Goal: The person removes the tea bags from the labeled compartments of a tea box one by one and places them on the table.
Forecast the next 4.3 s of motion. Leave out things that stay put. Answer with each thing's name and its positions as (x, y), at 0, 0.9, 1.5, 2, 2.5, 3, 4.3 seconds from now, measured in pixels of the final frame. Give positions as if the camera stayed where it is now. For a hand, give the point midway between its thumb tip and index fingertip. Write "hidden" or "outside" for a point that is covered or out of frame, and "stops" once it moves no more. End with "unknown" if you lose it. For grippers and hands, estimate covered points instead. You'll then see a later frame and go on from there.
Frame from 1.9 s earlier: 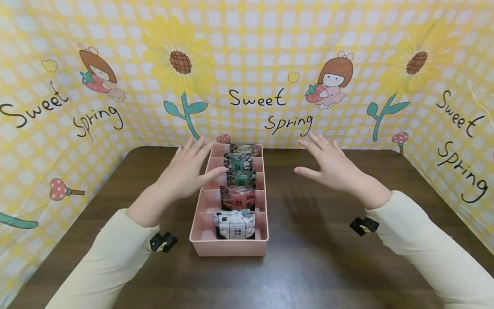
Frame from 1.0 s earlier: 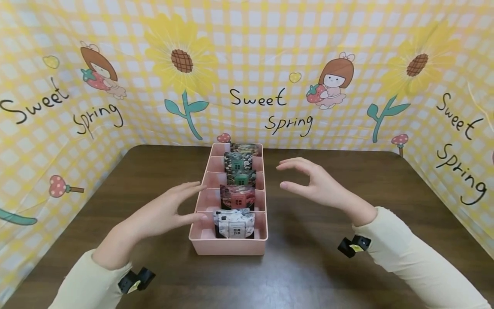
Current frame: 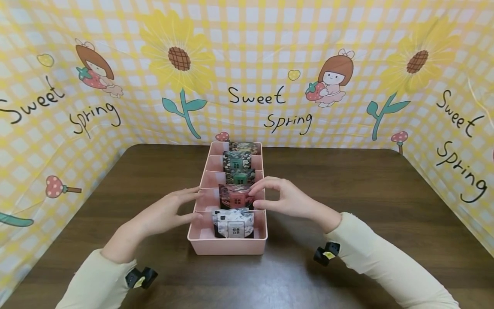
white and black tea bag: (235, 227) (235, 227) (235, 227) (235, 227) (236, 226) (236, 223) (248, 198)
right hand: (244, 199) (240, 212) (241, 212) (242, 213) (243, 215) (243, 207) (259, 181)

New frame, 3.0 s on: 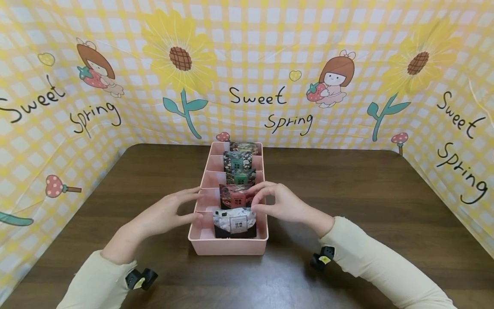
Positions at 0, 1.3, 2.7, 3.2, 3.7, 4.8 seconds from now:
white and black tea bag: (237, 223) (250, 198) (287, 175) (292, 164) (289, 166) (286, 169)
right hand: (244, 208) (260, 181) (298, 161) (299, 153) (292, 153) (290, 158)

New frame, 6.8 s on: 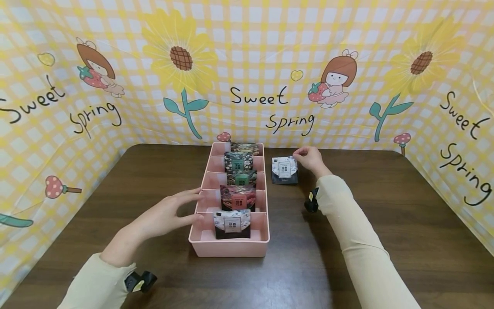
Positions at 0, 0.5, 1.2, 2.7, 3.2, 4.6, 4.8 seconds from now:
right hand: (285, 155) (286, 153) (279, 152) (250, 190) (243, 204) (240, 210) (240, 207)

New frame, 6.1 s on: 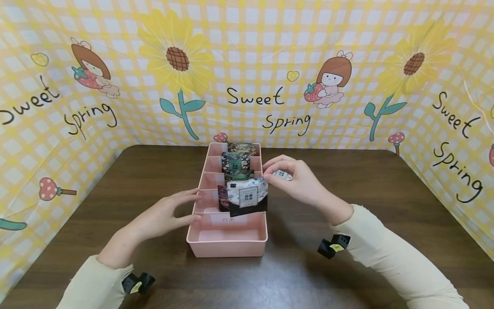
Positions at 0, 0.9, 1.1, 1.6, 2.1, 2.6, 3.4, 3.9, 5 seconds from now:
white and black tea bag: (248, 197) (264, 187) (268, 184) (281, 175) (291, 168) (298, 165) (308, 164) (312, 170) (308, 177)
right hand: (256, 177) (274, 169) (278, 166) (291, 158) (301, 154) (307, 152) (316, 152) (317, 158) (311, 166)

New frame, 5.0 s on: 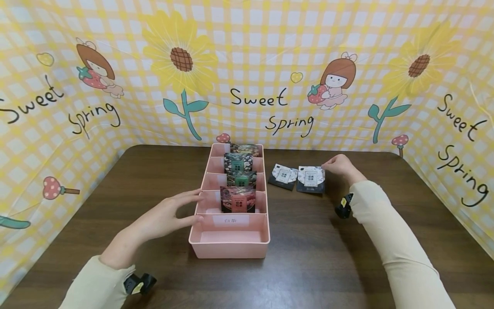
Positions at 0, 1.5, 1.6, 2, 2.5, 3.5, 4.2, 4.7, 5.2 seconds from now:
right hand: (314, 168) (311, 164) (311, 164) (313, 165) (312, 161) (291, 149) (263, 168) (250, 183) (248, 188)

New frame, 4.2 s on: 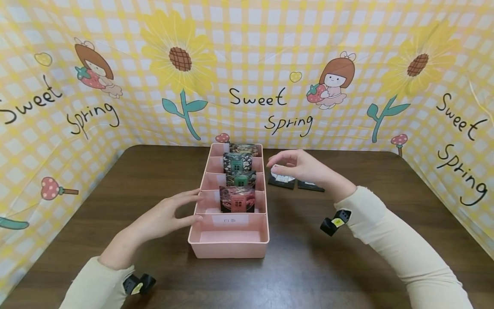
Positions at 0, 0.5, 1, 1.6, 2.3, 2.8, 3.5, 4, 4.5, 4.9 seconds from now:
red and black tea bag: (238, 203) (238, 203) (238, 203) (238, 201) (242, 201) (244, 197) (248, 187) (258, 180) (271, 172) (280, 169)
right hand: (262, 167) (250, 182) (247, 188) (247, 189) (247, 188) (248, 181) (256, 170) (269, 162) (280, 156) (289, 153)

